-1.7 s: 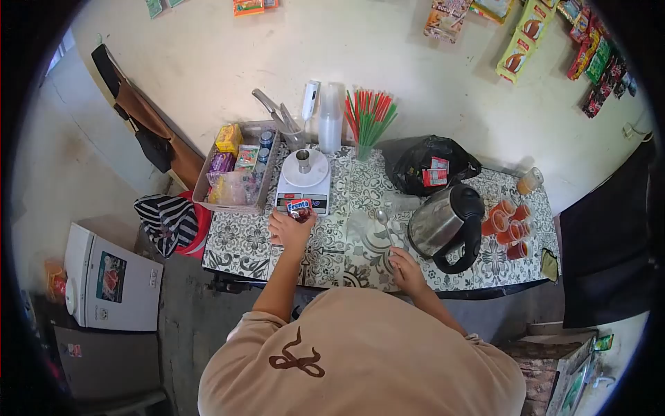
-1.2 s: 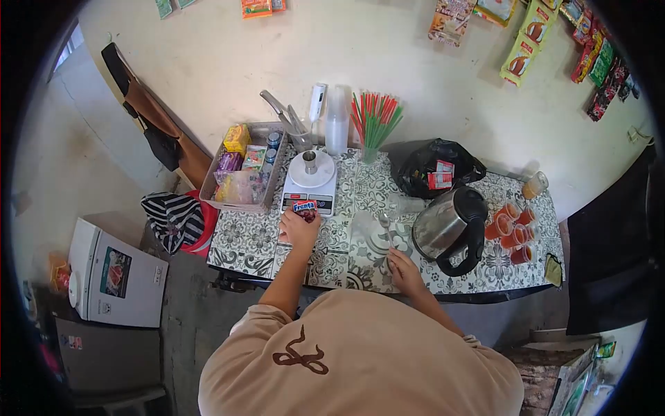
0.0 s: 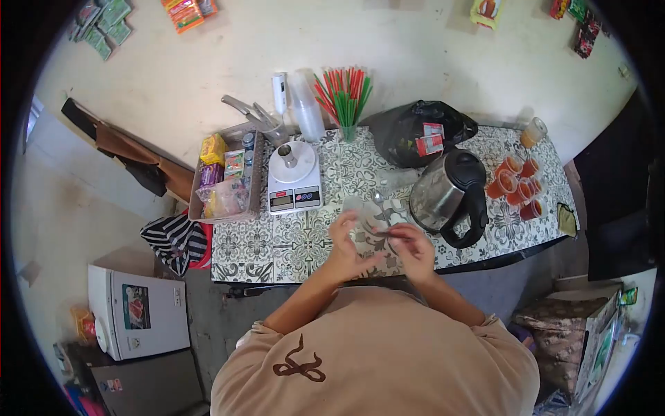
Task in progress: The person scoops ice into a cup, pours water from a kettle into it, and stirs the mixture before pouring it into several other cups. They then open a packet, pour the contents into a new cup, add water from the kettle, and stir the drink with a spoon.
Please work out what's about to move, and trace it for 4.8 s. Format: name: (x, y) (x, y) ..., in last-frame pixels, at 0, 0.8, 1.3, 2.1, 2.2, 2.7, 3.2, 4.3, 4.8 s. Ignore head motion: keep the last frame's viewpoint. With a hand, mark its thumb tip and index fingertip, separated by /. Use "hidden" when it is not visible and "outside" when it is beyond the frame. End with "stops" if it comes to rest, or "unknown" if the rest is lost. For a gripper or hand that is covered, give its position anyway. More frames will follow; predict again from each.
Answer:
red Frenta drink packet: (389, 234) (421, 216) (401, 211) (340, 253) (333, 254) (310, 256) (308, 230) (315, 202) (315, 205)
clear plastic cup: (357, 214) (317, 213) (315, 275) (325, 246) (325, 243) (330, 240) (314, 237) (282, 265) (316, 240)
left hand: (379, 250)/(352, 221) (316, 240)/(297, 216) (300, 300)/(274, 266) (309, 291)/(283, 264) (312, 287)/(285, 261) (316, 282)/(290, 255) (305, 272)/(275, 246) (283, 265)/(266, 257) (334, 244)/(320, 231)
right hand: (394, 241)/(393, 231) (424, 226)/(428, 213) (413, 224)/(420, 200) (356, 259)/(345, 238) (346, 256)/(335, 238) (326, 259)/(312, 243) (319, 230)/(314, 207) (320, 209)/(332, 190) (436, 237)/(462, 224)

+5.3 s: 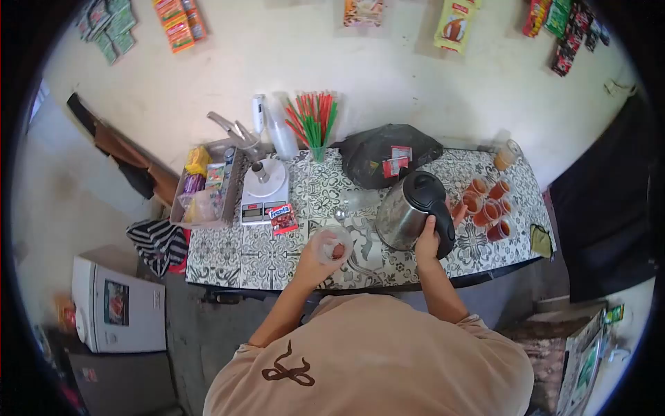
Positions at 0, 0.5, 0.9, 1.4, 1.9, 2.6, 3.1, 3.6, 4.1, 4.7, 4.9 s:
clear plastic cup: (332, 245) (340, 254) (355, 259) (354, 255) (358, 251) (342, 246) (298, 283) (272, 293) (249, 251) (264, 247) (268, 251)
steel electric kettle: (414, 212) (420, 256) (396, 286) (380, 269) (400, 251) (415, 233) (423, 213) (412, 211) stops
left hand: (345, 259)/(333, 236) (335, 271)/(325, 250) (351, 270)/(339, 249) (350, 268)/(339, 246) (354, 265)/(344, 241) (355, 258)/(341, 241) (311, 280)/(290, 268) (280, 291)/(262, 277) (267, 256)/(249, 236) (276, 259)/(268, 238) (282, 263)/(272, 241)
right hand: (432, 214)/(464, 204) (443, 228)/(464, 181) (408, 263)/(425, 188) (391, 258)/(410, 175) (405, 242)/(432, 161) (430, 210)/(460, 172) (440, 201)/(460, 178) (421, 231)/(437, 213) (345, 242)/(354, 235) (344, 250)/(355, 245) (341, 248)/(350, 246)

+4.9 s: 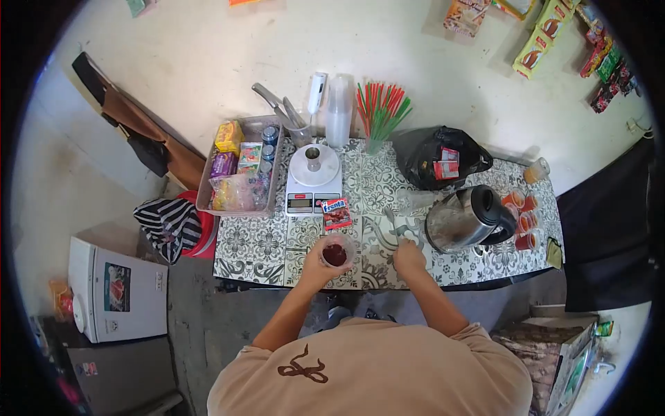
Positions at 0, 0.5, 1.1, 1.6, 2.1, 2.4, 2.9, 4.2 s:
clear plastic cup: (336, 253) (378, 296) (357, 388) outside outside (157, 409) (101, 347) (111, 227)
long metal spoon: (395, 227) (427, 290) hidden hidden hidden hidden hidden (100, 228)
left hand: (351, 266)/(340, 242) (396, 305)/(375, 278) (380, 388)/(347, 367) outside/(239, 408) outside/(163, 412) (163, 408)/(148, 399) (105, 344)/(95, 339) (113, 237)/(112, 221)
right hand: (398, 248)/(404, 246) (465, 302)/(468, 298) (390, 402)/(389, 406) outside outside outside (88, 346)/(87, 346) (95, 239)/(93, 237)

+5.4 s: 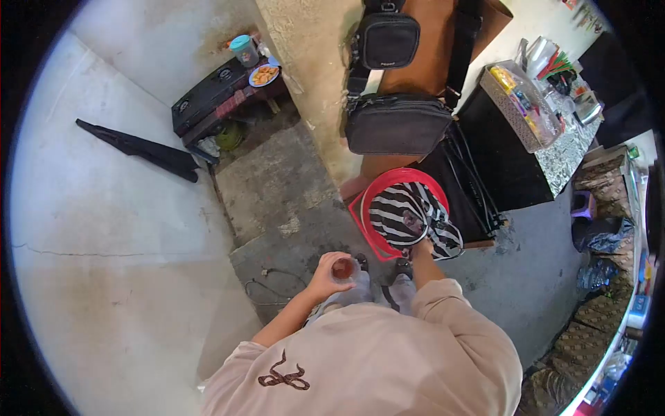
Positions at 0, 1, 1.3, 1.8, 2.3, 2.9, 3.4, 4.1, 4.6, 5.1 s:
clear plastic cup: (343, 269) (437, 257) (418, 262) (370, 276) (369, 276) (429, 268) (427, 265) (393, 284) (415, 275) (423, 264)
long metal spoon: hidden (463, 254) (449, 237) hidden hidden (453, 234) (459, 246) (411, 233) (408, 235) (439, 228)
left hand: (353, 287)/(348, 257) (444, 274)/(440, 245) (428, 276)/(418, 250) (383, 288)/(366, 264) (380, 289)/(368, 263) (437, 281)/(429, 256) (440, 275)/(425, 252) (407, 293)/(390, 271) (426, 287)/(414, 261) (434, 275)/(420, 251)
right hand: (422, 232)/(418, 230) (485, 256)/(480, 253) (473, 237)/(468, 235) (428, 225)/(426, 222) (431, 234)/(428, 231) (475, 232)/(469, 233) (475, 240)/(471, 238) (424, 232)/(421, 231) (423, 233)/(419, 232) (456, 227)/(450, 226)

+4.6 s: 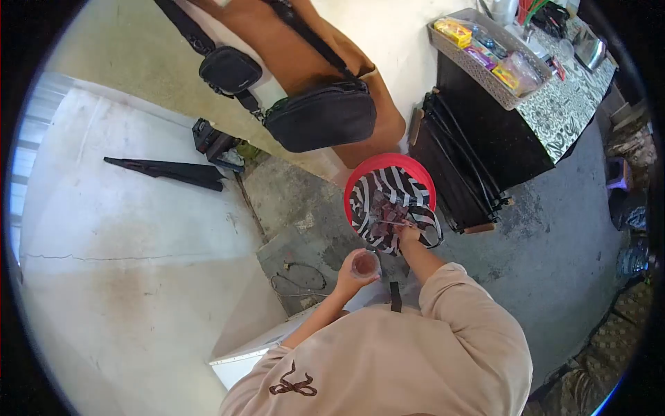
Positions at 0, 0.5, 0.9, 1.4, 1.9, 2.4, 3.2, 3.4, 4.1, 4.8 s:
clear plastic cup: (365, 264) (377, 254) (387, 244) (359, 261) (358, 262) (373, 254) (427, 232) (463, 241) (605, 301) hidden
long metal spoon: (390, 223) (407, 214) (413, 238) (400, 216) (395, 219) (409, 222) (483, 254) (525, 275) hidden hidden
left hand: (378, 277)/(363, 251) (389, 266)/(373, 240) (400, 253)/(380, 231) (375, 269)/(355, 248) (372, 273)/(356, 249) (386, 264)/(369, 240) (434, 250)/(433, 217) (463, 258)/(471, 224) (592, 313)/(609, 286) unknown
right hand: (406, 220)/(402, 219) (426, 211)/(420, 210) (433, 238)/(426, 234) (414, 219)/(410, 214) (410, 218)/(408, 216) (434, 221)/(427, 221) (510, 282)/(506, 271) (537, 308)/(536, 297) (596, 377)/(599, 372) unknown

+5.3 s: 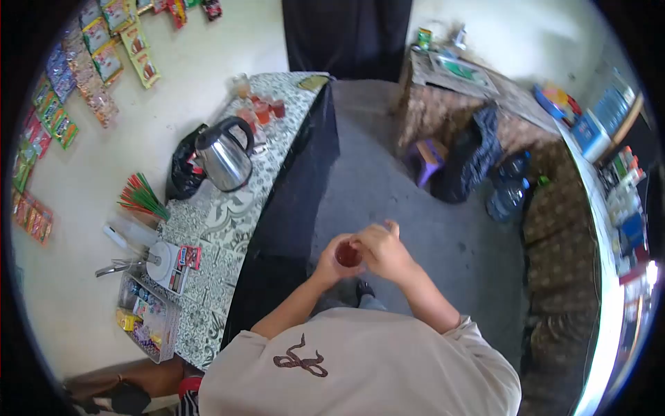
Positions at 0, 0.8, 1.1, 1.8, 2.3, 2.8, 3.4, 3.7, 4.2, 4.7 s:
clear plastic cup: (348, 254) (236, 196) (217, 198) (224, 200) (228, 199) (236, 180) stops
steel electric kettle: (224, 155) (224, 155) (224, 155) (222, 156) (226, 146) (250, 106) (246, 121) (243, 128) stops
long metal spoon: (354, 246) (235, 178) (211, 181) (212, 188) (215, 187) (230, 165) stops
left hand: (367, 270)/(358, 238) (251, 190)/(226, 190) (229, 189)/(207, 196) (231, 187)/(214, 206) (234, 189)/(220, 207) (247, 172)/(227, 185) (235, 193)/(210, 215) (235, 200)/(213, 220) (234, 205)/(216, 219) (234, 207)/(217, 217)
right hand: (364, 248)/(358, 245) (286, 145)/(279, 141) (238, 129)/(234, 112) (237, 135)/(233, 136) (243, 124)/(240, 124) (265, 85)/(261, 86) (258, 99)/(252, 101) (250, 108)/(247, 108) stops

